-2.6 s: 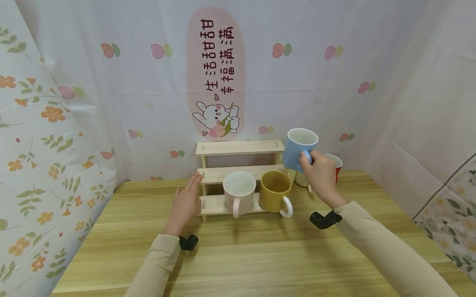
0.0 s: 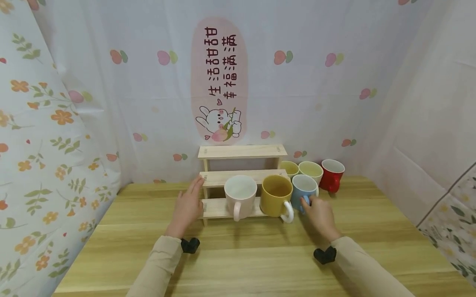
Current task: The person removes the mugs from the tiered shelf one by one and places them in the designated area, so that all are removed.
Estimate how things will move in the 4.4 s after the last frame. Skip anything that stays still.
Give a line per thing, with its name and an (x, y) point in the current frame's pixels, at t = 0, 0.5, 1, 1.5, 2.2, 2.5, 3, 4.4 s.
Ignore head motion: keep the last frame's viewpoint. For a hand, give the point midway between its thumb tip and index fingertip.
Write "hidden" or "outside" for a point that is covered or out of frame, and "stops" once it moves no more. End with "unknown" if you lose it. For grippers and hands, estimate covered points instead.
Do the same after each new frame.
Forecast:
mustard yellow mug with white handle: (276, 196) (276, 196) (276, 196) (276, 196) (275, 195) (276, 195) (285, 195) (337, 205)
right hand: (308, 204) (310, 200) (311, 201) (299, 205) (290, 211) (291, 210) (302, 208) (356, 221)

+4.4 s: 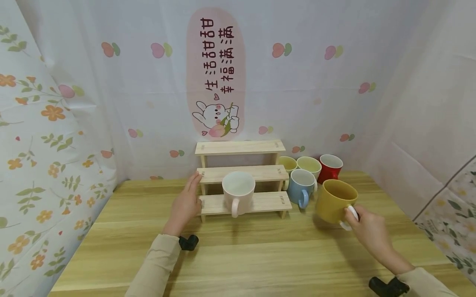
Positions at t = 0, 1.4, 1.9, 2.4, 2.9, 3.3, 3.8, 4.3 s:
mustard yellow mug with white handle: (335, 201) (332, 194) (331, 189) (329, 185) stops
right hand: (355, 217) (343, 207) (337, 202) (335, 198) (336, 198) (323, 202) (297, 205) (264, 210)

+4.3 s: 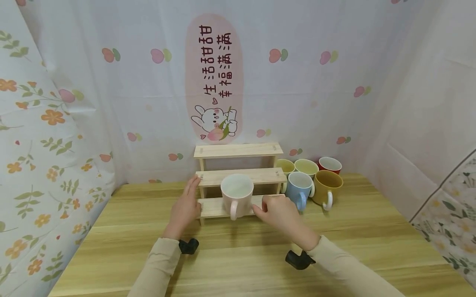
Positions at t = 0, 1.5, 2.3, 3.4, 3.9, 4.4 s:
pale pink mug: (237, 195) (240, 195) (247, 201) (297, 220) (314, 218) (319, 214)
right hand: (262, 212) (255, 213) (260, 214) (314, 235) (331, 233) (335, 228)

